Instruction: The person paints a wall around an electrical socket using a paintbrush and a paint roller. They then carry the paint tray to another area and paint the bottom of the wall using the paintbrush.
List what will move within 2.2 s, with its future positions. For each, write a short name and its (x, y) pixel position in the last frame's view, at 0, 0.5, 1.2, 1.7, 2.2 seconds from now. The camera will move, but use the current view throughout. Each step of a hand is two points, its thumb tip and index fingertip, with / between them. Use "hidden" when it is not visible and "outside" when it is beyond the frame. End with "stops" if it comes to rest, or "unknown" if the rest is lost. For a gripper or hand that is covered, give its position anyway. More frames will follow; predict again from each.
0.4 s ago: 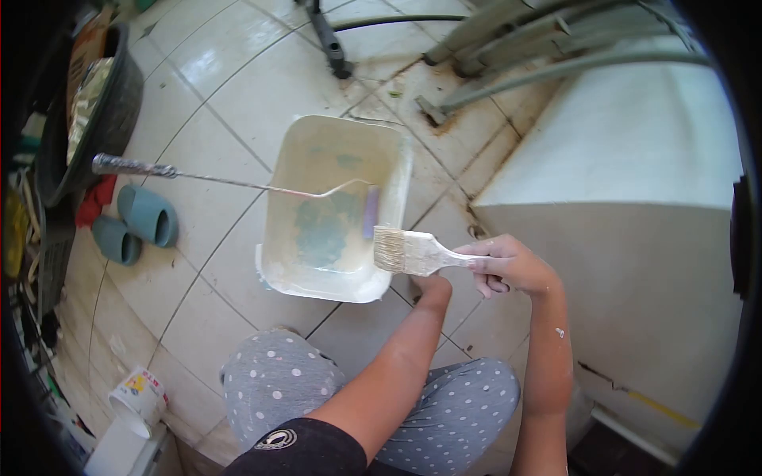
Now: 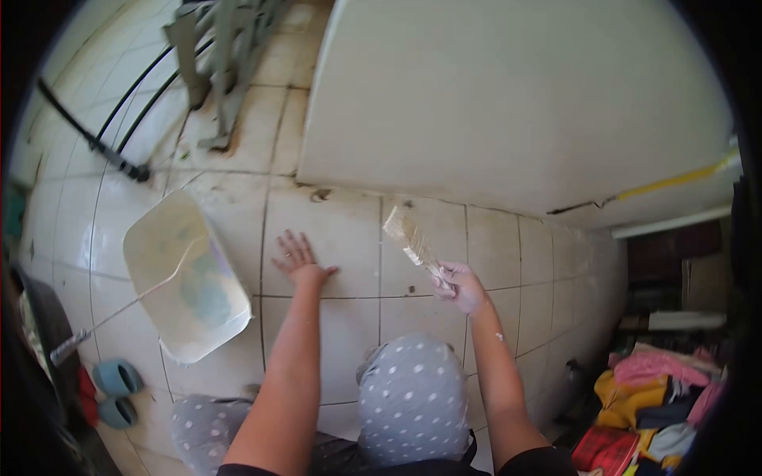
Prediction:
white paintbrush: (416, 246) (467, 239) (456, 218) (453, 224) (462, 226)
left hand: (339, 270)/(297, 234) (348, 273)/(334, 230) (387, 281)/(354, 232) unknown
right hand: (443, 269)/(426, 267) (473, 252)/(468, 255) (459, 227)/(456, 229) (455, 238)/(450, 239) (465, 238)/(460, 236)

